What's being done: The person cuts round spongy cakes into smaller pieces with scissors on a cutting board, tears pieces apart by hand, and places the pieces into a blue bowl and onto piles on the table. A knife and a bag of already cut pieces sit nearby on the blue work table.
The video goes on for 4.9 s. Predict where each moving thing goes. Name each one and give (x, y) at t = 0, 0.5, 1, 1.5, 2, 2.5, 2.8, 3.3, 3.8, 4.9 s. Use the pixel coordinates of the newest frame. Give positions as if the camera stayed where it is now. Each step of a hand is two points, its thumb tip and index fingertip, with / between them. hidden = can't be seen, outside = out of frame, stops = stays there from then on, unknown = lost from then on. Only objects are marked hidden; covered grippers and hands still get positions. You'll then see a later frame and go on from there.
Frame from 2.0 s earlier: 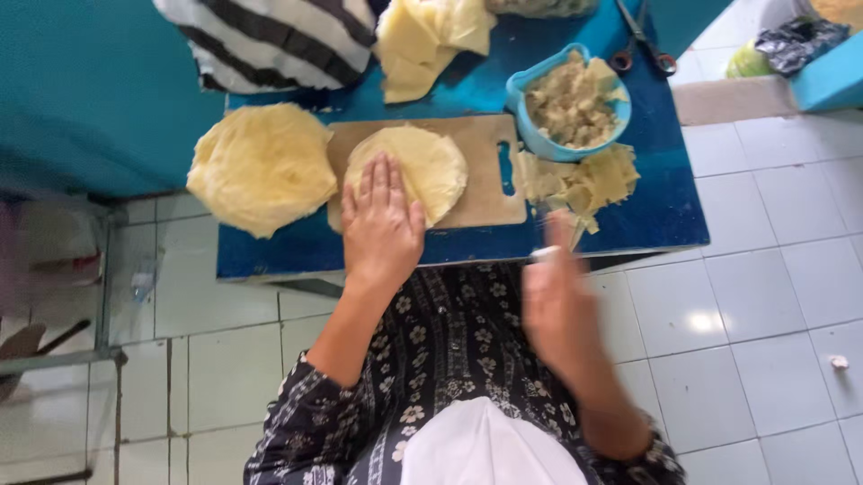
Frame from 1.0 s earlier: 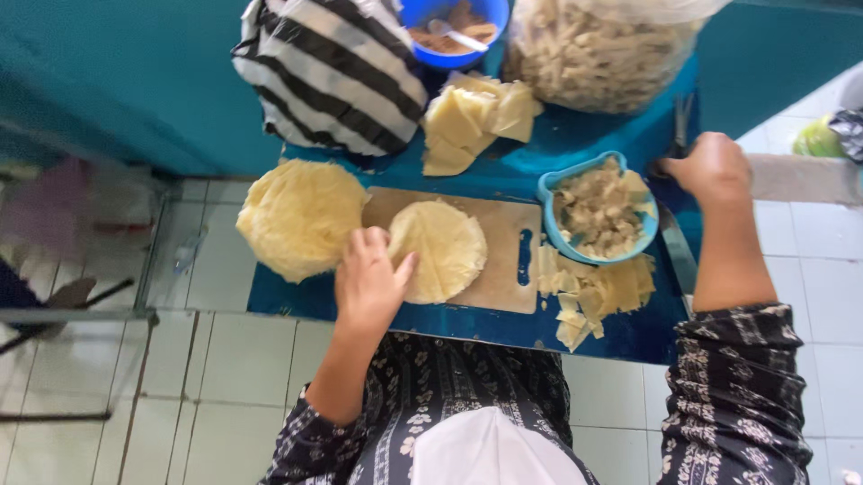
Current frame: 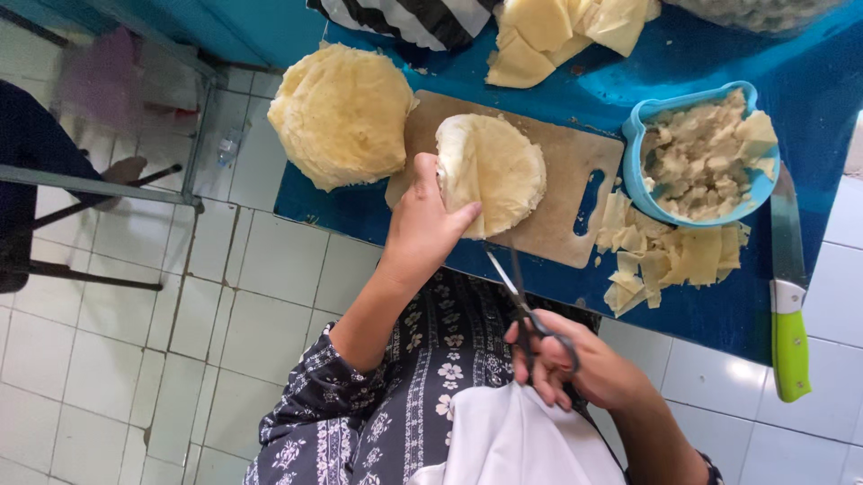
black-handled scissors: (522, 304) (495, 305) (493, 264) (488, 262) (480, 256) (482, 246) (483, 240) (483, 238) (483, 242) (471, 231)
small pale round cake: (491, 175) (475, 186) (467, 190) (465, 184) (455, 188) (449, 183) (443, 180) (449, 180) (454, 179) (430, 165)
left hand: (478, 204)/(439, 171) (470, 201)/(451, 168) (479, 206)/(461, 172) (482, 207)/(460, 175) (480, 212)/(458, 173) (483, 218)/(466, 179) (482, 216)/(448, 176) (463, 150)/(467, 141) (467, 164)/(476, 152) (469, 161)/(468, 149)
right hand: (549, 338)/(513, 337) (515, 329)/(487, 320) (497, 293)/(490, 282) (498, 296)/(491, 285) (491, 284)/(487, 275) (504, 283)/(501, 271) (506, 276)/(503, 266) (498, 265)/(494, 259) (494, 278)/(489, 269) (491, 277)/(489, 262)

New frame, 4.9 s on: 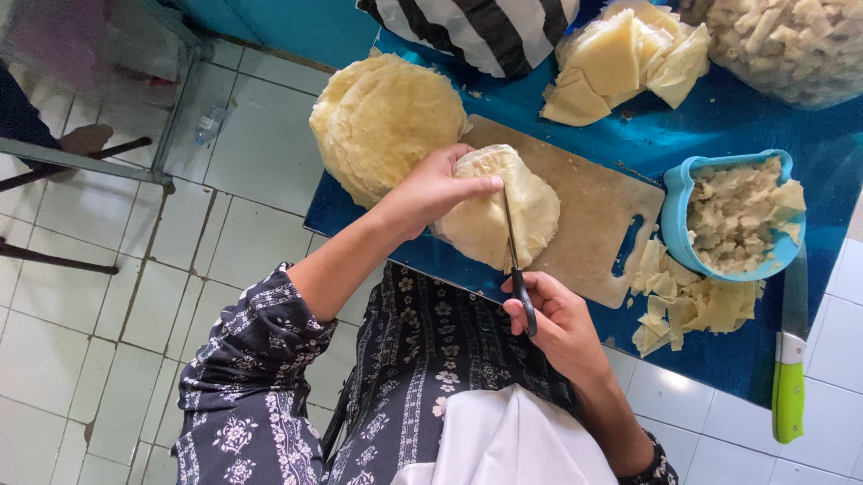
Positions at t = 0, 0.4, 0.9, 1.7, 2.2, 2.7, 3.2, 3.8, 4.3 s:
black-handled scissors: (515, 267) (516, 262) (520, 250) (521, 250) (545, 183) (700, 210) (587, 370) (550, 316) (547, 320)
small pale round cake: (500, 206) (502, 214) (504, 216) (506, 219) (477, 195) (571, 214) (556, 247) (547, 255) (544, 263)
left hand: (499, 186)/(493, 171) (501, 199)/(497, 190) (508, 195)/(508, 199) (503, 203)/(505, 206) (491, 211)/(498, 199) (543, 237)/(560, 203) (553, 252)/(547, 234) (542, 267)/(540, 246) (542, 272)/(546, 255)
right hand: (508, 302)/(504, 286) (509, 301)/(507, 282) (510, 291)/(513, 272) (513, 289)/(516, 270) (485, 227)/(515, 190) (601, 216)/(656, 198) (582, 427)/(568, 388) (534, 356)/(535, 340) (530, 365)/(532, 347)

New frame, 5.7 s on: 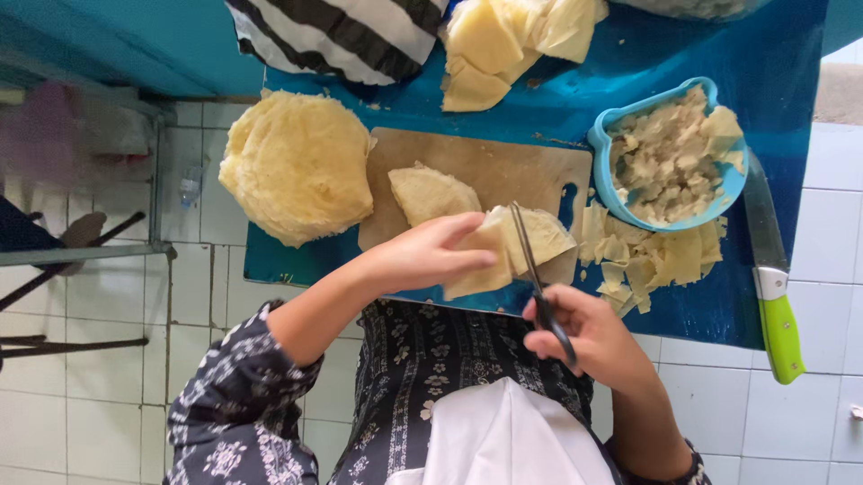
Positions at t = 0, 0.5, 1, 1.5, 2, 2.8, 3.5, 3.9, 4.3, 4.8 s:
black-handled scissors: (537, 287) (668, 320) (639, 300) (645, 311) (614, 302) (574, 319) (497, 299) (493, 287) stops
small pale round cake: (510, 247) (530, 241) (557, 111) outside outside stops
half-round pale cake piece: (431, 195) (431, 195) (431, 195) (431, 195) (454, 225) (486, 215) (475, 231) (476, 237) (481, 247) (484, 248)
left hand: (494, 254)/(492, 231) (526, 255)/(526, 203) (556, 136)/(544, 95) (535, 23)/outside (433, 216)/(436, 182) (479, 200)/(482, 178) (464, 238)/(463, 220) (466, 235)/(468, 232) (471, 241)/(476, 243) (475, 250)/(480, 254)
right hand: (532, 343)/(534, 319) (638, 379)/(631, 337) (614, 349)/(609, 320) (618, 355)/(614, 326) (593, 353)/(589, 317) (558, 371)/(557, 341) (493, 345)/(488, 330) (482, 331)/(488, 322) stops

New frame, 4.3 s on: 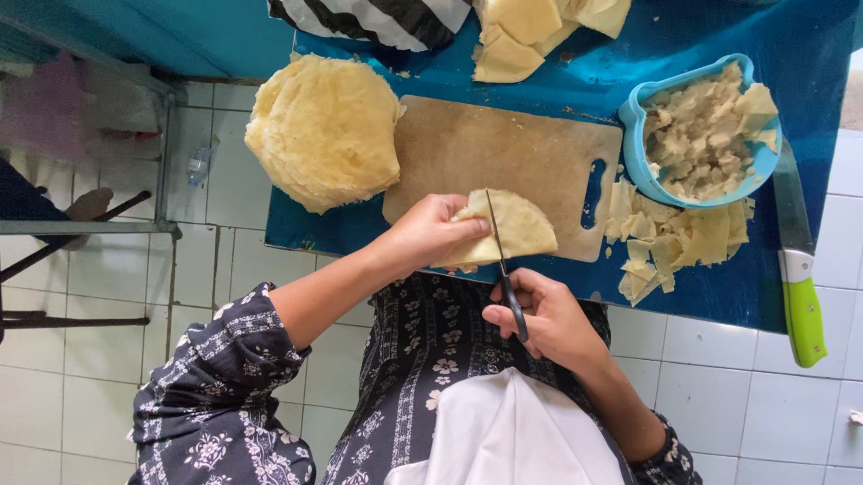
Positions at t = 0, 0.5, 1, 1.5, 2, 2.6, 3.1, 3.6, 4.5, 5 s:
black-handled scissors: (504, 272) (502, 269) (500, 269) (558, 312) outside (806, 77) (772, 49) (775, 66) stops
half-round pale cake piece: (499, 228) (501, 229) (503, 236) (513, 236) (516, 243) (633, 71) (586, 51) stops
large round layered yellow cake: (324, 131) (324, 131) (324, 131) (324, 131) (324, 131) (324, 131) (324, 131) (349, 139) (357, 143) (432, 147)
left hand: (488, 222)/(491, 226) (492, 232)/(495, 238) (491, 234)/(494, 244) (487, 251)/(497, 232) (492, 260)/(508, 222) (610, 75)/(612, 65) (513, 62)/(528, 30) (318, 129)/(284, 112) (318, 144)/(340, 117) (369, 160)/(403, 129)
right hand: (491, 315)/(497, 307) (489, 313)/(498, 308) (486, 305)/(495, 303) (567, 375)/(553, 344) (792, 248)/(854, 242) (789, 117)/(829, 85) (815, 104)/(842, 95) (787, 248)/(840, 226) (590, 202)/(593, 175) (479, 148)/(464, 126)

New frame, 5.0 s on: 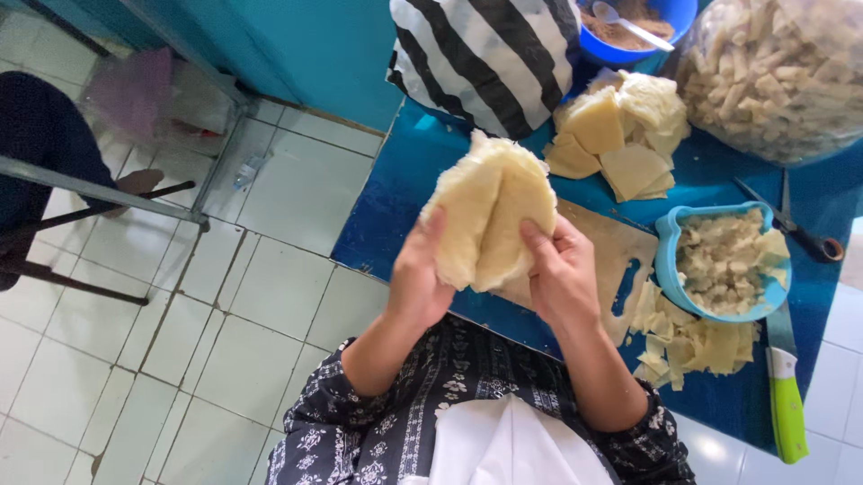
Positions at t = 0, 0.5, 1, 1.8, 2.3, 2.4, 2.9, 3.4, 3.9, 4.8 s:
large round layered yellow cake: (489, 213) (570, 169) (459, 183) stops
thick round yellow cake layer: hidden (318, 209) (474, 209) (548, 251) (692, 212) (701, 171) (467, 173) stops
floppy pale cake layers: hidden hidden hidden hidden (408, 204) (374, 202) (488, 213) (568, 243) (550, 243) (460, 250)
left hand: (432, 210)/(464, 191) (257, 224)/(289, 184) (459, 266)/(476, 206) (505, 245)/(522, 225) (361, 205)/(391, 180) (326, 208)/(357, 177) (441, 231)/(490, 201) (567, 282)/(566, 230) (511, 240)/(528, 233) (414, 216)/(429, 206)
right hand: (526, 223)/(516, 201) (580, 196)/(585, 171) (559, 260)/(549, 207) (595, 264)/(571, 250) (737, 243)/(727, 212) (708, 220)/(708, 205) (520, 264)/(525, 229) (590, 268)/(581, 266) (616, 250)/(593, 240) (650, 281)/(638, 263)

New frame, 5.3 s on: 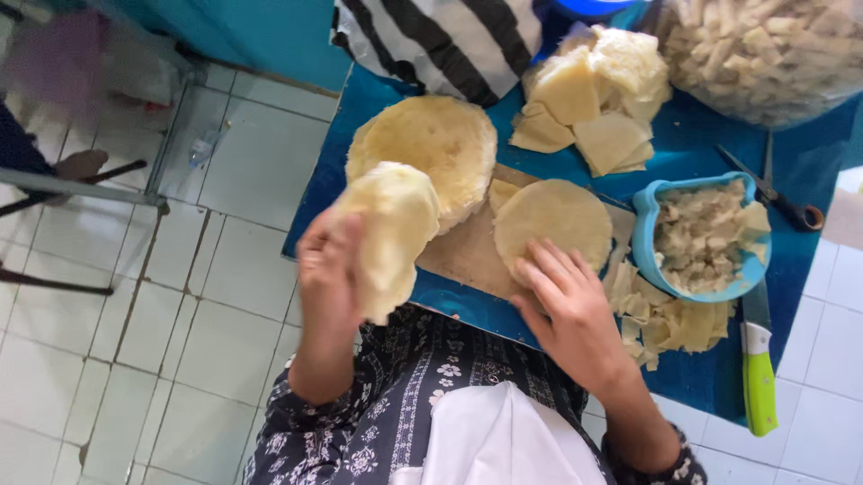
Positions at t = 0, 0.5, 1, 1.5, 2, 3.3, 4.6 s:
floppy pale cake layers: (388, 236) (533, 262) (519, 253) (519, 260) (515, 256) (373, 161) (527, 271)
thin round cake sheet: hidden hidden hidden hidden hidden (727, 216) (559, 196)
left hand: (354, 216)/(370, 213) (507, 276)/(513, 246) (516, 280)/(508, 268) (504, 279)/(496, 266) (473, 231)/(508, 223) (313, 145)/(352, 121) (490, 213)/(528, 215)
right hand: (533, 293)/(533, 263) (547, 269)/(541, 261) (524, 282)/(527, 268) (539, 272)/(533, 274) (575, 260)/(563, 253) (674, 256)/(681, 245) (572, 249)/(571, 219)

